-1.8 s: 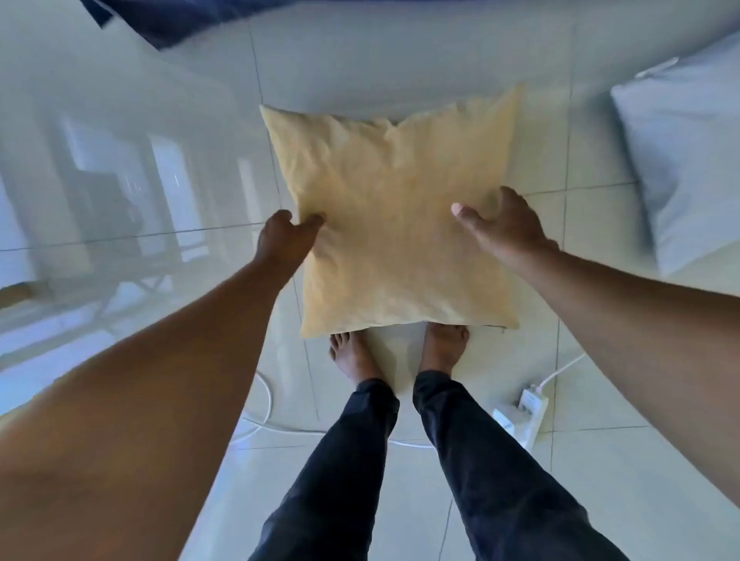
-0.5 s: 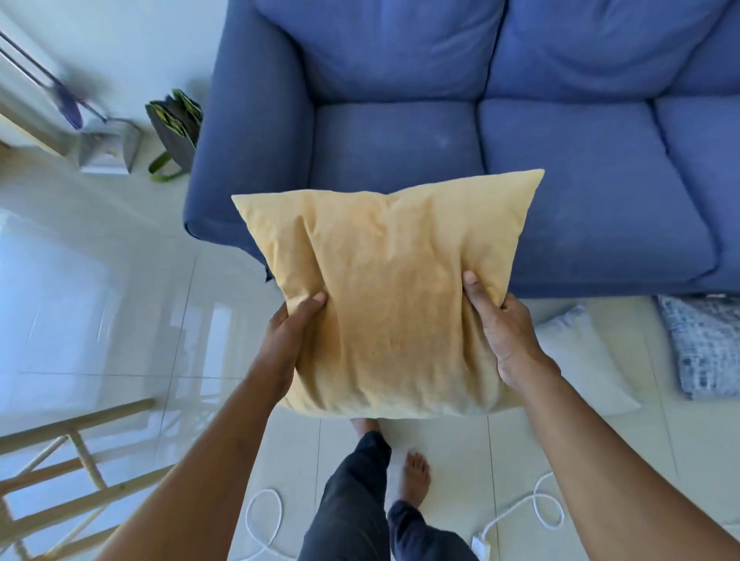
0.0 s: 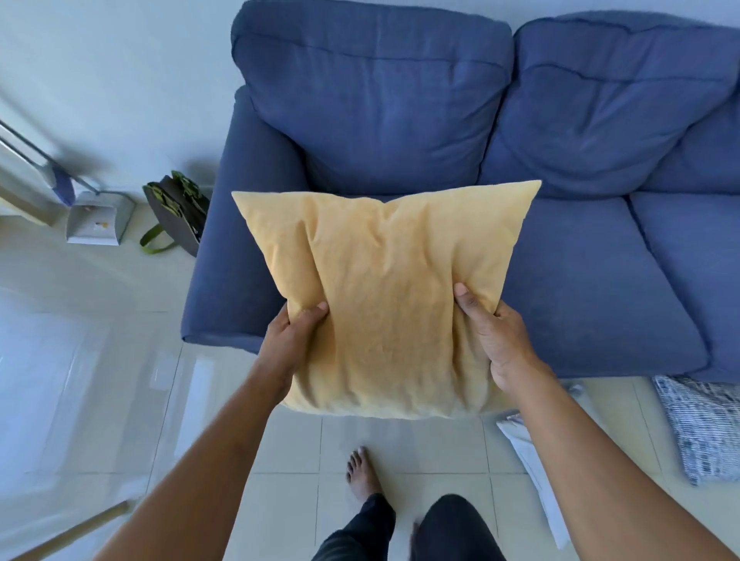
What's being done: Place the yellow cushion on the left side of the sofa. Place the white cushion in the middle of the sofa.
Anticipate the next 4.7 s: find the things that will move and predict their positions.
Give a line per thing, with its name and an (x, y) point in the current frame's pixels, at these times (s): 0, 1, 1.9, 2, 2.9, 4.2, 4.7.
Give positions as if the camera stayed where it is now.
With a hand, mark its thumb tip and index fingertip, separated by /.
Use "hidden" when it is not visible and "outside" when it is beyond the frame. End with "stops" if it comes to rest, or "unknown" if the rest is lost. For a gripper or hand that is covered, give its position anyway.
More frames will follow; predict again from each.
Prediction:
yellow cushion: (387, 303) (384, 196) (388, 191) (388, 197) (366, 189) stops
white cushion: (549, 463) (549, 463) (549, 463) (549, 463) (549, 463) (549, 463) (566, 453)
left hand: (324, 305)/(322, 294) (363, 169)/(356, 158) (317, 88)/(316, 92) (318, 96)/(315, 98) (468, 174)/(462, 165) (712, 437)/(696, 411) (601, 427)/(584, 415)
right hand: (456, 287)/(453, 289) (436, 163)/(442, 159) (473, 99)/(477, 92) (471, 108)/(475, 101) (553, 190)/(572, 196) outside (640, 492)/(641, 511)

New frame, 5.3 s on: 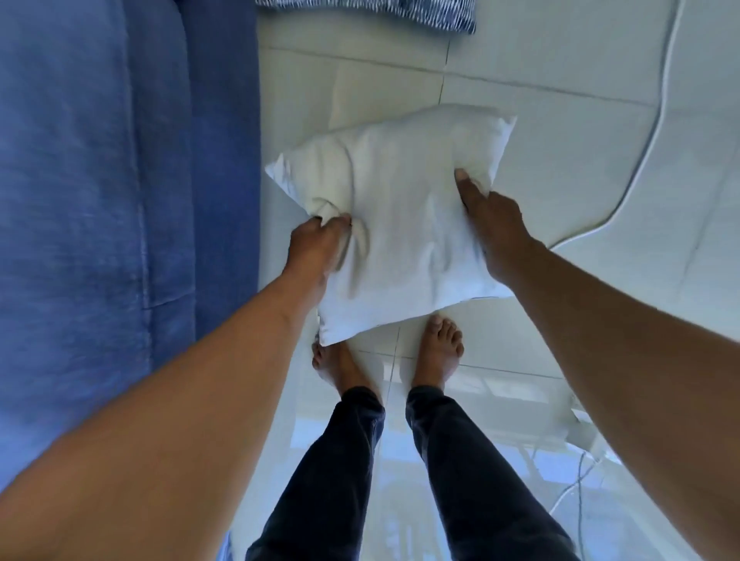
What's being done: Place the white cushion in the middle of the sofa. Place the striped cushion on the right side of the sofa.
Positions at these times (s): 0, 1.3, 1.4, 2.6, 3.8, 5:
white cushion: (399, 214) hidden hidden outside outside outside

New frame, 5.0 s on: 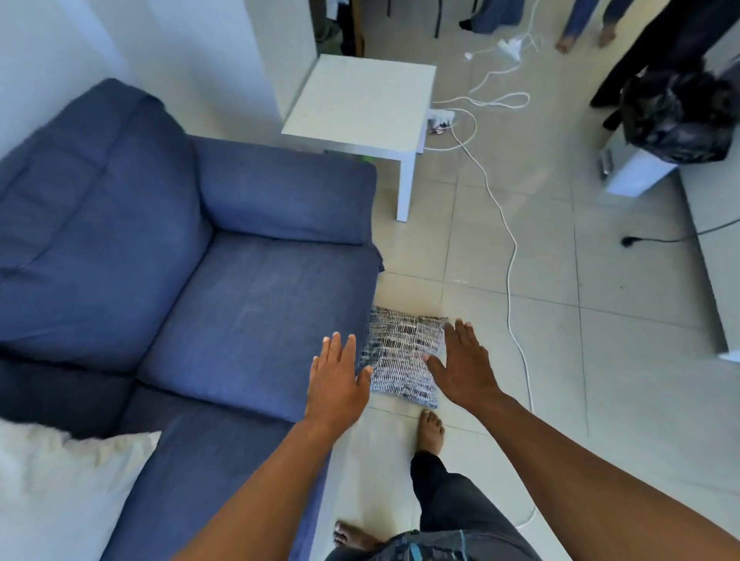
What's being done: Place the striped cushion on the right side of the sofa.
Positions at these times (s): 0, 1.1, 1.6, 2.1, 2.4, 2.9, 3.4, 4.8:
black and white striped cushion: (402, 353) (404, 342) (413, 336) (428, 279) (396, 252) (259, 232) (164, 241) (144, 246)
left hand: (370, 362)/(350, 331) (384, 331)/(369, 330) (396, 326)/(385, 334) (400, 267)/(389, 275) (340, 244)/(341, 254) (208, 261)/(208, 262) (118, 287)/(112, 284) (79, 293)/(86, 292)
right hand: (429, 349)/(452, 320) (423, 337)/(434, 339) (434, 324)/(440, 329) (459, 257)/(464, 265) (426, 226)/(432, 230) (295, 209)/(296, 201) (183, 207)/(185, 198) (157, 200)/(164, 196)

